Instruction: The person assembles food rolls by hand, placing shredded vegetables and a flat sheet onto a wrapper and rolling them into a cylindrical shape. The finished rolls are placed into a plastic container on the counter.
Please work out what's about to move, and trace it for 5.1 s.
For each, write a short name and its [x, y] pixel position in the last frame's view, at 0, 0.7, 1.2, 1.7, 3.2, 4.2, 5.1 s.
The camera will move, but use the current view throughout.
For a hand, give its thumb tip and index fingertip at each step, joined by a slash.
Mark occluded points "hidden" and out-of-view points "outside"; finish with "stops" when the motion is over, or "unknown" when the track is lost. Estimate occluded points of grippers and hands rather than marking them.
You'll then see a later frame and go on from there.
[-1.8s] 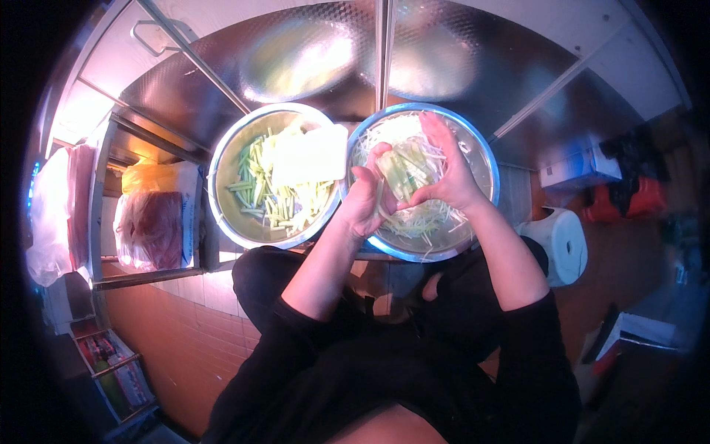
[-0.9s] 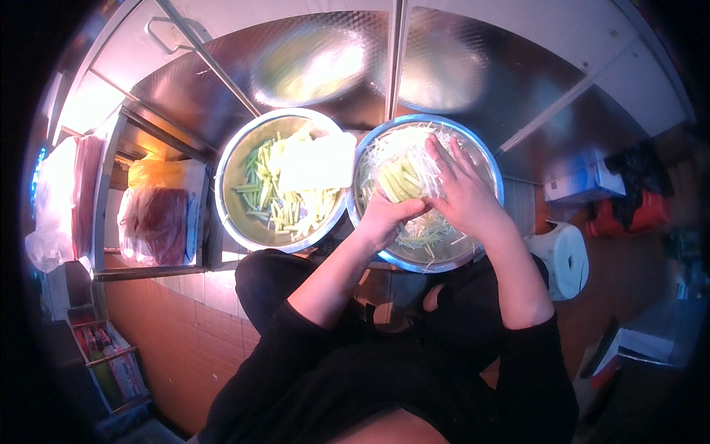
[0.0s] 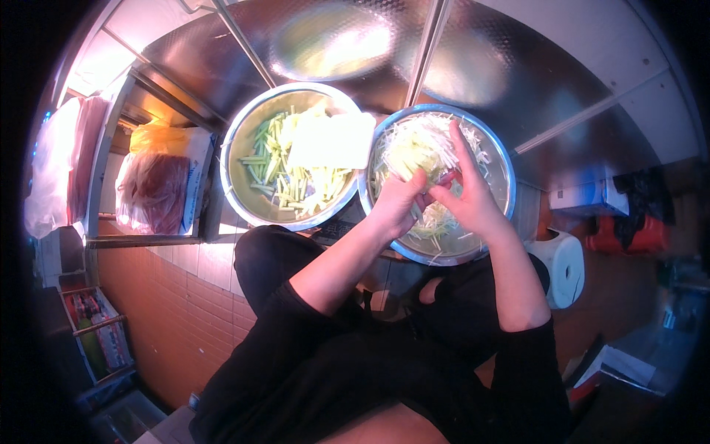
clear plastic clamshell box of vegetables: [420, 155] [433, 166] [429, 166] [456, 163] hidden hidden hidden
left hand: [424, 169]/[433, 147] [456, 196]/[450, 162] [438, 171]/[440, 151] [453, 180]/[457, 160] [436, 187]/[432, 185] [438, 188]/[435, 187] [458, 238]/[454, 232]
right hand: [433, 190]/[452, 126] [466, 143]/[462, 126] [472, 145]/[457, 143] [481, 163]/[478, 150] unknown

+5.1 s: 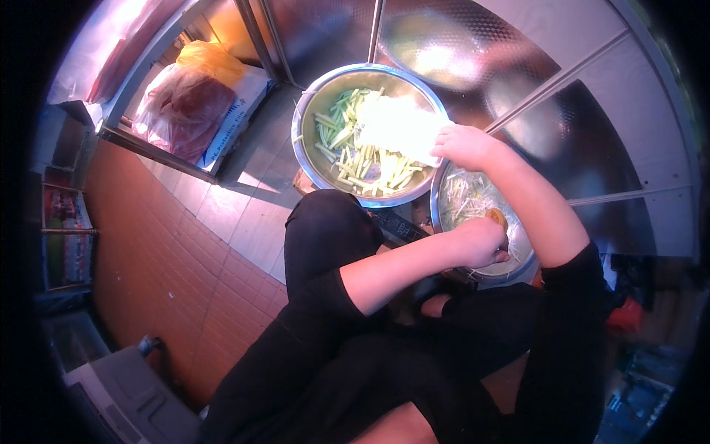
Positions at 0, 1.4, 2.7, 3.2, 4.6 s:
clear plastic clamshell box: [408, 131] [453, 133] [487, 198] [480, 193] [491, 198]
handful of shredded white scallion: hidden [482, 215] [493, 202] [489, 194] [501, 199]
left hand: [503, 260]/[497, 255] [466, 153]/[470, 134] [484, 212]/[485, 182] [474, 200]/[475, 184] [482, 205]/[483, 178]
right hand: [447, 156]/[446, 157] [483, 222]/[490, 202] [488, 221]/[509, 190] [509, 219]/[516, 213] [499, 219]/[522, 187]

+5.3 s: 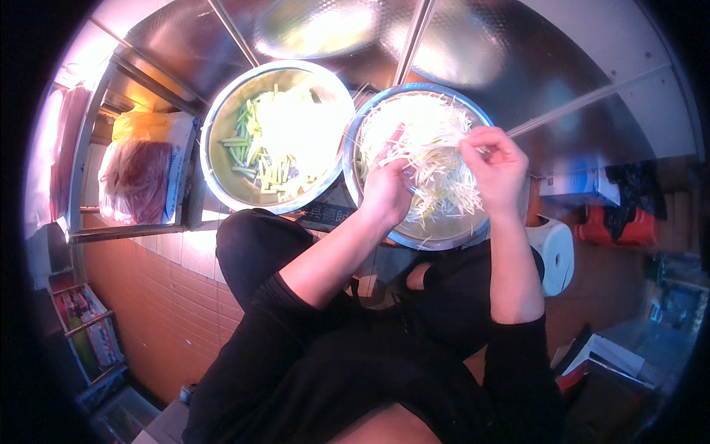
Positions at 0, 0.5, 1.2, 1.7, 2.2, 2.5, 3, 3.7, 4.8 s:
clear plastic clamshell box: [422, 153] [430, 159] [362, 124] [363, 121] [360, 123] [419, 148] [409, 148] [412, 145] [419, 150]
handful of shredded white scallion: hidden hidden hidden [455, 172] [451, 160] [429, 148] [417, 149] [418, 143] [425, 149]
left hand: [405, 157]/[402, 132] [405, 168]/[425, 138] [382, 129]/[380, 103] [382, 128]/[380, 102] [383, 140]/[377, 107] [416, 166]/[407, 130] [401, 155]/[391, 127] [404, 154]/[396, 120] [406, 155]/[402, 128]
right hand: [458, 149]/[466, 143] [447, 186]/[452, 140] [404, 178]/[448, 158] [442, 190]/[453, 165] [456, 180]/[464, 155] [434, 169]/[447, 134] [446, 168]/[445, 157] [438, 161]/[438, 128] [450, 159]/[456, 120]

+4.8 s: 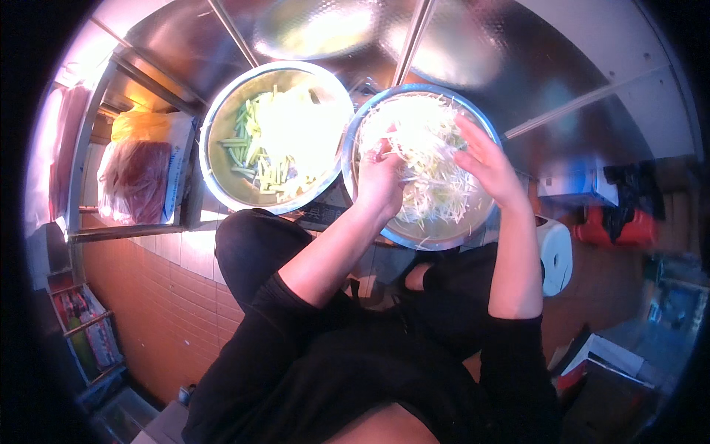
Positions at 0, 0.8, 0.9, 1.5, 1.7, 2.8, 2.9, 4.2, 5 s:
left hand: [404, 156]/[400, 129] [384, 137]/[396, 125] [385, 137]/[393, 126] [395, 150]/[389, 125] [409, 160]/[400, 125] [393, 140]/[398, 128] [402, 152]/[403, 132] [471, 162]/[467, 145] [457, 153]/[465, 138]
right hand: [448, 160]/[454, 122] [429, 180]/[445, 127] [428, 179]/[443, 131] [487, 155]/[495, 149] [447, 144]/[454, 138] [451, 150]/[468, 109] [451, 143]/[463, 110] [305, 168]/[298, 166] [311, 154]/[305, 142]

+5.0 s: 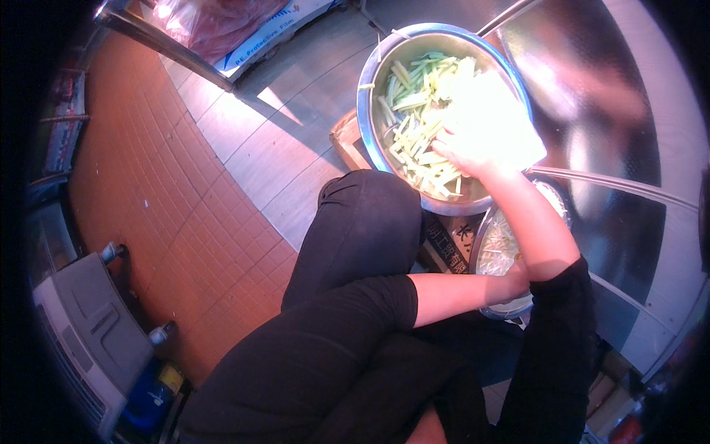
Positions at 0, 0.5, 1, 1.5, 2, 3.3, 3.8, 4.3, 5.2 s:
clear plastic clamshell box: hidden hidden [506, 215] [520, 238] [534, 248] [540, 251] [538, 247] [527, 246] [527, 252]
handful of cucumber sticks: [450, 124] [445, 125] [561, 198] [530, 242] [535, 253] [542, 254] [541, 251] [529, 251] [527, 254]
left hand: [544, 260]/[555, 254] [547, 259]/[557, 254] [522, 218]/[527, 221] [522, 206]/[531, 211] [546, 252]/[546, 230] [548, 260]/[551, 236] [543, 272]/[551, 241] [540, 234]/[536, 224] [530, 210]/[530, 224]
right hand: [441, 145]/[440, 128] [430, 145]/[435, 134] [531, 211]/[546, 187] [519, 261]/[557, 246] [540, 281]/[549, 278] [548, 289]/[554, 288] [559, 264]/[568, 254] [579, 270]/[580, 269] [511, 276]/[547, 238]

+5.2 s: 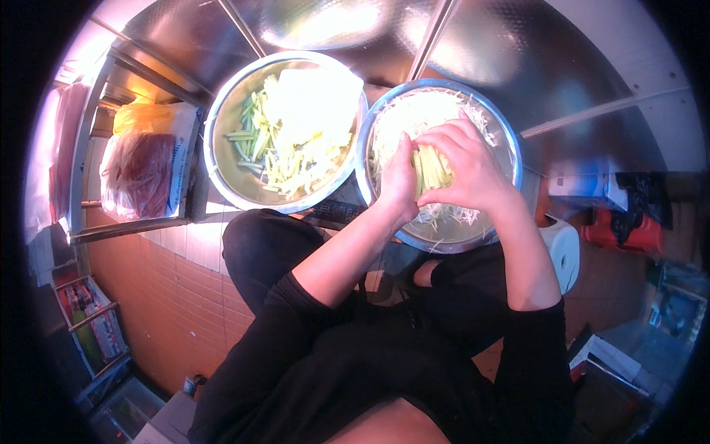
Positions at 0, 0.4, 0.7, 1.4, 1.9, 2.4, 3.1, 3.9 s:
clear plastic clamshell box: [428, 165] [428, 168] [432, 163] [435, 152] [435, 150] [437, 154] [437, 154] [448, 148]
handful of cucumber sticks: [430, 168] [429, 172] [436, 168] [436, 159] [436, 157] [434, 161] [428, 159] [442, 151]
left hand: [393, 131]/[427, 138] [392, 128]/[424, 136] [415, 133]/[436, 136] [457, 170]/[434, 123] [458, 171]/[431, 125] [461, 174]/[438, 130] [441, 150]/[431, 122] [433, 155]/[429, 109]
right hand: [424, 202]/[420, 138] [422, 199]/[418, 144] [427, 198]/[428, 133] [456, 142]/[461, 123] [456, 139]/[464, 120] [441, 127]/[445, 123] [459, 131]/[467, 103] [445, 197]/[472, 102]

